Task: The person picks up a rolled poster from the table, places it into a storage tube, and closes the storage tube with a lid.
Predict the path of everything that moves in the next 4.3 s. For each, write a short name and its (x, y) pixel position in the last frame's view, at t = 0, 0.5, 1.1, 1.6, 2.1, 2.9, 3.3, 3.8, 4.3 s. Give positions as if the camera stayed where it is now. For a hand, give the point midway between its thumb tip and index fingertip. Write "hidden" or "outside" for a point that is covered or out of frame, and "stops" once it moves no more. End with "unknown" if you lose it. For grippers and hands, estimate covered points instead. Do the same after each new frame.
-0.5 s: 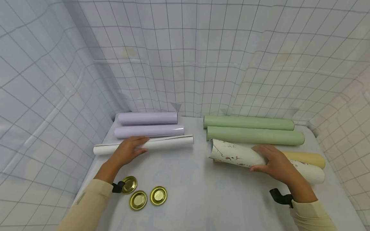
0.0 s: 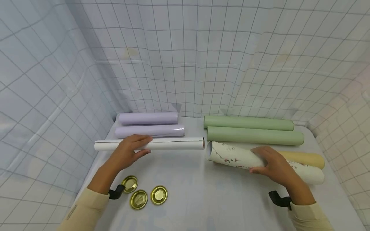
white rolled poster: (150, 144) (152, 148) (156, 148) (159, 148) (168, 148) (176, 154) stops
white floral storage tube: (267, 162) (265, 162) (262, 164) (261, 164) (258, 163) (255, 165) stops
left hand: (146, 146) (147, 150) (155, 152) (160, 152) (171, 152) (178, 157) (163, 155) (138, 149) (137, 150)
right hand: (244, 162) (244, 163) (242, 165) (239, 165) (234, 164) (231, 165) (232, 166) stops

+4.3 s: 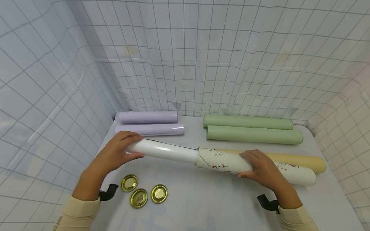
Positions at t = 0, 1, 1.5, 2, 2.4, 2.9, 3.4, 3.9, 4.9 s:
white rolled poster: (173, 153) (180, 157) (183, 161) (183, 161) (182, 161) (179, 160) (181, 162) (184, 163) hidden
white floral storage tube: (257, 166) (253, 168) (248, 168) (246, 169) stops
left hand: (137, 149) (162, 156) (172, 162) (176, 162) (168, 161) (160, 158) (166, 161) (174, 163) (181, 165)
right hand: (232, 166) (229, 168) (225, 169) (224, 170) stops

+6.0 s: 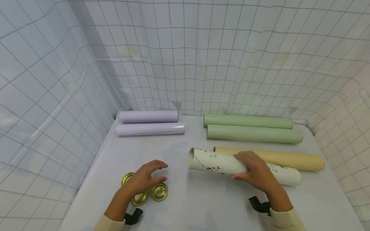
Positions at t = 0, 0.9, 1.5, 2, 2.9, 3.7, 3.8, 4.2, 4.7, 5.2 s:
gold metal lid: (160, 192) (160, 192) (159, 191) (159, 191) (164, 175) (174, 167) (177, 166) (183, 161) stops
left hand: (162, 173) (159, 187) (158, 192) (157, 191) (162, 176) (171, 168) (173, 167) (179, 163) stops

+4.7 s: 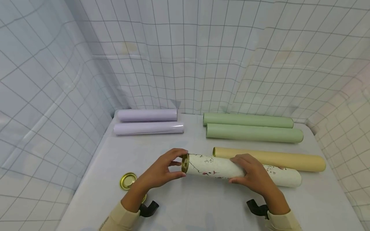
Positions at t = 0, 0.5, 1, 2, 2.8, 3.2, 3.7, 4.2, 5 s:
white floral storage tube: (245, 171) (244, 171) (242, 171) (241, 173) (249, 171) (261, 168) (268, 167) (271, 165) (272, 166)
gold metal lid: (185, 163) (185, 164) (184, 165) (183, 168) (191, 166) (202, 163) (211, 163) (214, 161) (214, 162)
yellow storage tube: (269, 159) (269, 159) (269, 159) (269, 159) (269, 159) (268, 154) (267, 151) stops
left hand: (181, 164) (181, 165) (179, 167) (179, 168) (172, 163) (154, 158) (146, 154) (142, 152) (139, 137)
right hand: (223, 171) (223, 172) (221, 172) (220, 173) (226, 173) (235, 169) (242, 167) (247, 163) (253, 138)

